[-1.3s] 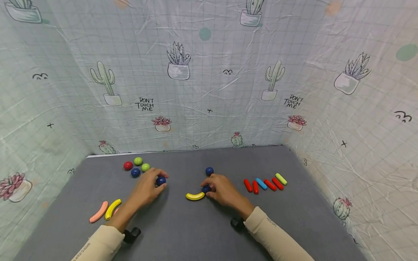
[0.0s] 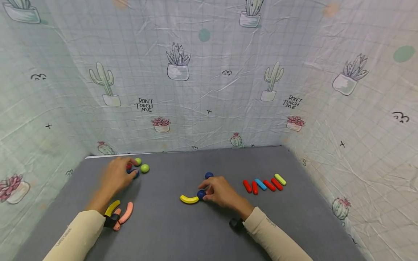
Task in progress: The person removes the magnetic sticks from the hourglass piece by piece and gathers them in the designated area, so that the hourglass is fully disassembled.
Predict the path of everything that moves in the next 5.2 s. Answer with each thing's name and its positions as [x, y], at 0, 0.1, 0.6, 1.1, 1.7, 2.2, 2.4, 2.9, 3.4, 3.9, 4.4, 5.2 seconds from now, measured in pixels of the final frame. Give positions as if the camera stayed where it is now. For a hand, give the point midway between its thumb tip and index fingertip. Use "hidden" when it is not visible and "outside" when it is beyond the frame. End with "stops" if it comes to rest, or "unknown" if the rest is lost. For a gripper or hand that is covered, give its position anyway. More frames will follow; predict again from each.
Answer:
yellow curved magnetic stick: [189, 200] [189, 200] [189, 199] [187, 204] [152, 203] [136, 206] stops
dark blue magnetic ball: [201, 194] [201, 195] [199, 195] [198, 196] [197, 197] [191, 199] [191, 200] [185, 198] [174, 190] [154, 170] stops
dark blue magnetic ball: [209, 175] [209, 176] [209, 177] [211, 177] [212, 179] [209, 188] [211, 187] [208, 193] [207, 194] [203, 197] [200, 198] [196, 198]
pink curved magnetic stick: hidden hidden hidden hidden [205, 195] [201, 199] [204, 198] [197, 201] [194, 199] [190, 202] [187, 204] [185, 208]
left hand: [136, 169] [148, 172] [191, 200] [190, 205] [156, 206] [141, 207] [150, 202] [189, 202] [178, 193] [156, 173] [162, 173] [188, 206]
right hand: [199, 195] [199, 195] [197, 196] [196, 196] [200, 197] [197, 194] [203, 193] [200, 198] [199, 199] [197, 201] [195, 201] [192, 199]

